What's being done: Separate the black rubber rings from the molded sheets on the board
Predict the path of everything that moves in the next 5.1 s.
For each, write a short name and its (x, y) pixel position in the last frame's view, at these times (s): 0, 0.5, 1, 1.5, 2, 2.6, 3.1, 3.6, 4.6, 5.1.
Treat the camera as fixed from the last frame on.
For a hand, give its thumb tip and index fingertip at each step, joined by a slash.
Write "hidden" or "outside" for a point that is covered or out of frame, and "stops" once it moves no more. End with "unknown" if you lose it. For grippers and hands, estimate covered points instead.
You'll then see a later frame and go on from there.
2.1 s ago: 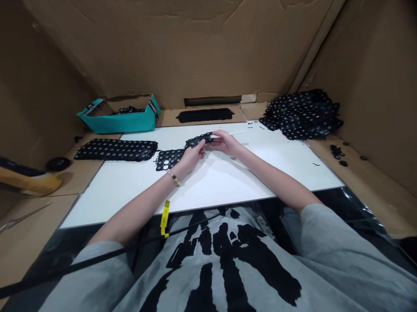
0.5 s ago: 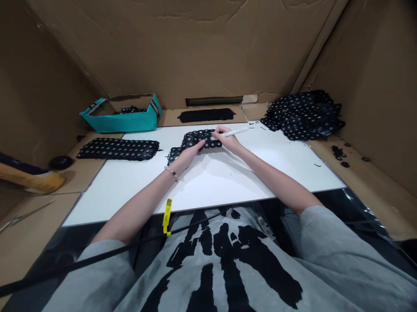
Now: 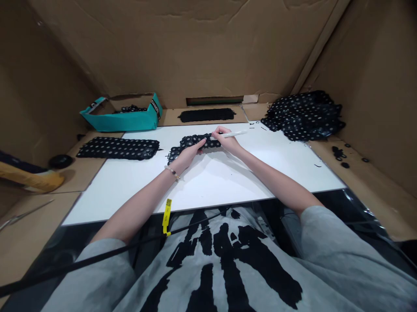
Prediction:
white pen-like pick tool: (230, 134) (227, 137) (229, 134) (227, 136) (226, 136) (229, 136) (226, 139) (224, 140) (228, 135) (223, 140)
left hand: (206, 140)/(206, 145) (207, 142)/(208, 145) (205, 139)/(207, 143) (206, 144)/(205, 147) (206, 143)/(204, 146) (204, 139)/(204, 142) (205, 143)/(205, 146) (206, 142)/(206, 145) (205, 142)/(199, 149) (205, 145)/(199, 151)
right hand: (212, 133)/(217, 137) (211, 136)/(216, 140) (211, 135)/(216, 139) (211, 138)/(216, 141) (210, 134)/(217, 138) (213, 134)/(217, 138) (211, 137)/(215, 142) (211, 138)/(214, 142) (209, 136)/(215, 140) (208, 141)/(213, 144)

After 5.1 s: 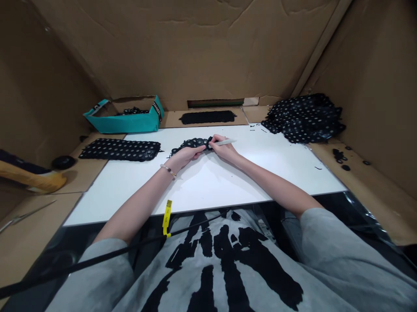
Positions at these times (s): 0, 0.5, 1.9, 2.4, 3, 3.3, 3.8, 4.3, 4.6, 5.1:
black perforated rubber sheet: (194, 143) (203, 143) (196, 143) stops
white pen-like pick tool: (223, 142) (230, 137) (227, 139) (227, 138) (223, 143) (225, 142) (224, 143) stops
left hand: (206, 147)/(200, 152) (201, 138)/(200, 143) (205, 143)/(202, 149) (205, 143)/(203, 149) (205, 144)/(202, 150) (206, 145)/(202, 150) (204, 146)/(199, 152) (205, 147)/(201, 149) (206, 147)/(202, 149) (203, 143)/(199, 151)

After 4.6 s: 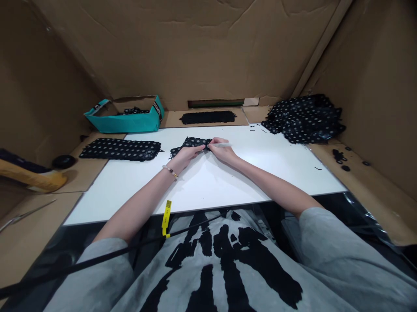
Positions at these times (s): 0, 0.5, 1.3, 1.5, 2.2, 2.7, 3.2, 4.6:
white pen-like pick tool: (220, 145) (221, 144) (227, 139) (226, 140) (219, 147) (225, 141) (220, 147) (221, 146)

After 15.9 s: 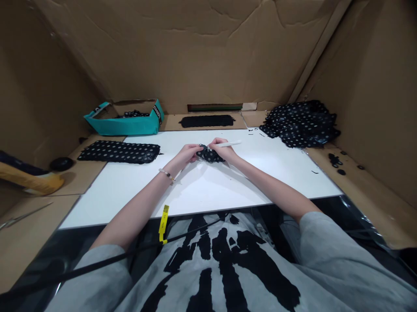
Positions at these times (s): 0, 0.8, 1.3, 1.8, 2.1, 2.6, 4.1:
black perforated rubber sheet: (208, 154) (210, 154) (211, 156) (209, 157) (209, 156) (207, 155) (191, 159)
white pen-like pick tool: (225, 145) (224, 145) (225, 143) (223, 146) (223, 146) (222, 147) (254, 153)
left hand: (206, 149)/(201, 151) (204, 155)/(200, 157) (203, 154)/(199, 158) (205, 152)/(197, 158) (206, 151)/(197, 158) (205, 150)/(200, 156) (166, 158)/(153, 162)
right hand: (210, 146)/(212, 149) (212, 147)/(214, 149) (211, 147)/(213, 150) (208, 150)/(210, 152) (209, 150)/(211, 152) (207, 149)/(210, 153) (216, 152)/(220, 151)

